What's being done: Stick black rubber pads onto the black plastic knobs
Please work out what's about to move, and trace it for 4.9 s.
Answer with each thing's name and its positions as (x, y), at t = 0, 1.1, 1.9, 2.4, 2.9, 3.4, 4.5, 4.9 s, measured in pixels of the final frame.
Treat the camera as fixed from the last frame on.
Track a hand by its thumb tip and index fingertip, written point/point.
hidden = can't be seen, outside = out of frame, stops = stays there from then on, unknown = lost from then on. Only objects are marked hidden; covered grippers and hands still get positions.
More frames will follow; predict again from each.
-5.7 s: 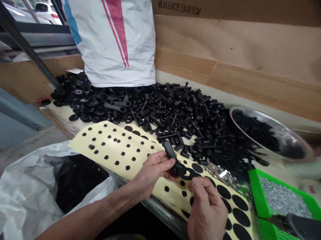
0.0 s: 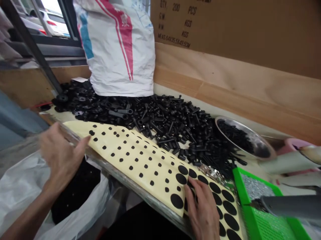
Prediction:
black plastic lever knob: hidden hidden hidden hidden (203, 147) (188, 156) (185, 156) (185, 156)
round black rubber pad: (183, 170) (184, 174) (187, 167) (202, 177) (206, 168) (198, 165) (189, 167) (188, 166)
right hand: (186, 186)/(188, 176) (190, 174)/(188, 177) (203, 172)/(204, 163) (209, 180)/(208, 182) (213, 175)/(212, 176) (205, 168)/(200, 176) (195, 168)/(192, 174) (194, 168)/(191, 174)

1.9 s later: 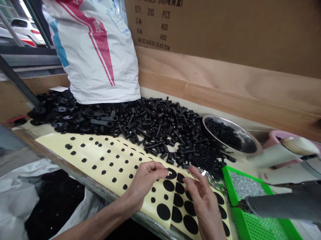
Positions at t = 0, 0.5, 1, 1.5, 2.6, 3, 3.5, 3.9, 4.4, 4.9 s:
black plastic lever knob: hidden hidden (190, 149) (171, 162) (169, 162) (168, 162) (167, 162) (167, 162) (167, 161) (164, 165)
round black rubber pad: (171, 174) (183, 185) (188, 174) (181, 171) (174, 173) (173, 172) (173, 172) (172, 173) (172, 173) (170, 174)
left hand: (170, 171)/(168, 174) (173, 144)/(175, 144) (190, 154)/(190, 149) (173, 160)/(176, 160) (171, 161)/(172, 160) (170, 161)/(172, 160) (169, 161)/(172, 159) (169, 161)/(172, 160) (172, 166)/(172, 160) (168, 172)/(168, 163)
right hand: (186, 178)/(189, 167) (191, 187)/(190, 190) (196, 181)/(194, 182) (188, 174)/(185, 182) (179, 174)/(177, 180) (178, 174)/(176, 180) (178, 174)/(177, 179) (178, 175)/(177, 181) (177, 174)/(177, 180) (173, 174)/(175, 178)

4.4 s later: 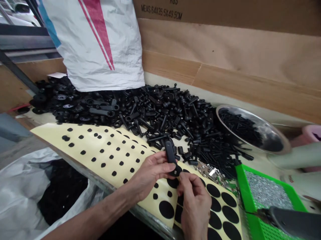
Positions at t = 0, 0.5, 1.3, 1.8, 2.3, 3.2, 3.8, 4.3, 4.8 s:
black plastic lever knob: (172, 158) (168, 162) (159, 170) (154, 179) hidden hidden hidden hidden hidden
round black rubber pad: (177, 171) (174, 173) (166, 182) (159, 195) hidden hidden hidden hidden hidden
round black rubber pad: (173, 182) (173, 182) (173, 182) (173, 182) (173, 182) (172, 187) (181, 178) hidden hidden
left hand: (177, 165)/(178, 158) (172, 171)/(172, 160) (163, 174)/(168, 171) (159, 193)/(166, 173) (63, 194)/(75, 179) (165, 194)/(168, 191) (176, 181)/(176, 183) (179, 144)/(181, 141) (189, 134)/(191, 135)
right hand: (182, 173)/(182, 179) (178, 173)/(179, 177) (178, 186)/(175, 178) (153, 202)/(161, 188) (179, 190)/(179, 181) (177, 193)/(176, 196) (196, 187)/(200, 171) unknown

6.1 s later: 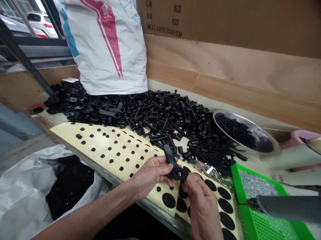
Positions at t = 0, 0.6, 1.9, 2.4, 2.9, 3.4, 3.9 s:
black plastic lever knob: (172, 163) (172, 163) (167, 162) (160, 164) hidden hidden hidden
round black rubber pad: (184, 173) (182, 173) (178, 171) (168, 176) hidden hidden hidden
left hand: (176, 165)/(180, 163) (176, 164)/(180, 161) (176, 171)/(176, 160) (172, 166)/(171, 166) (93, 180)/(97, 169) (164, 224)/(169, 200) (160, 229)/(168, 205)
right hand: (188, 175)/(188, 186) (187, 174)/(187, 185) (181, 172)/(181, 177) (175, 173)/(169, 173) (173, 207)/(173, 196) (176, 206)/(172, 207) (177, 215)/(170, 212)

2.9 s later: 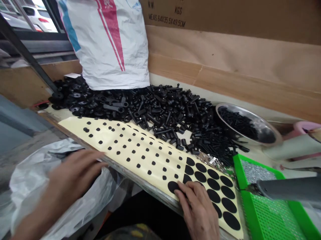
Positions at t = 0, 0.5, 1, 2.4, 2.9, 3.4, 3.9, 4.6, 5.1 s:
black plastic lever knob: hidden hidden hidden hidden hidden (186, 130) (181, 158) (174, 158) (174, 157)
round black rubber pad: (173, 187) (172, 186) (172, 189) (186, 171) (201, 166) (215, 161) (199, 148) (183, 169) (178, 167)
left hand: (103, 168)/(107, 159) (170, 207)/(174, 187) (167, 211)/(174, 191) (180, 166)/(179, 171) (185, 131)/(185, 127) (177, 125)/(177, 128) (188, 161)/(191, 156) (174, 154)/(177, 157) (174, 154)/(178, 157)
right hand: (178, 192)/(178, 183) (181, 191)/(177, 192) (183, 199)/(176, 197) (198, 178)/(194, 181) unknown

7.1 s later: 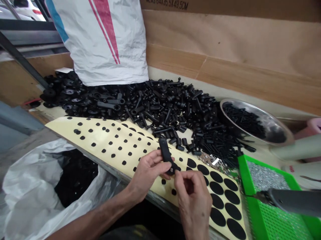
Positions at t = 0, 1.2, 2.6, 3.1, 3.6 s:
yellow backing sheet with small black dots: (119, 146) (117, 145) outside hidden hidden
left hand: (172, 162)/(172, 156) (153, 174)/(157, 163) outside outside (169, 187)/(177, 174)
right hand: (177, 170)/(179, 179) (164, 195)/(169, 175) outside unknown

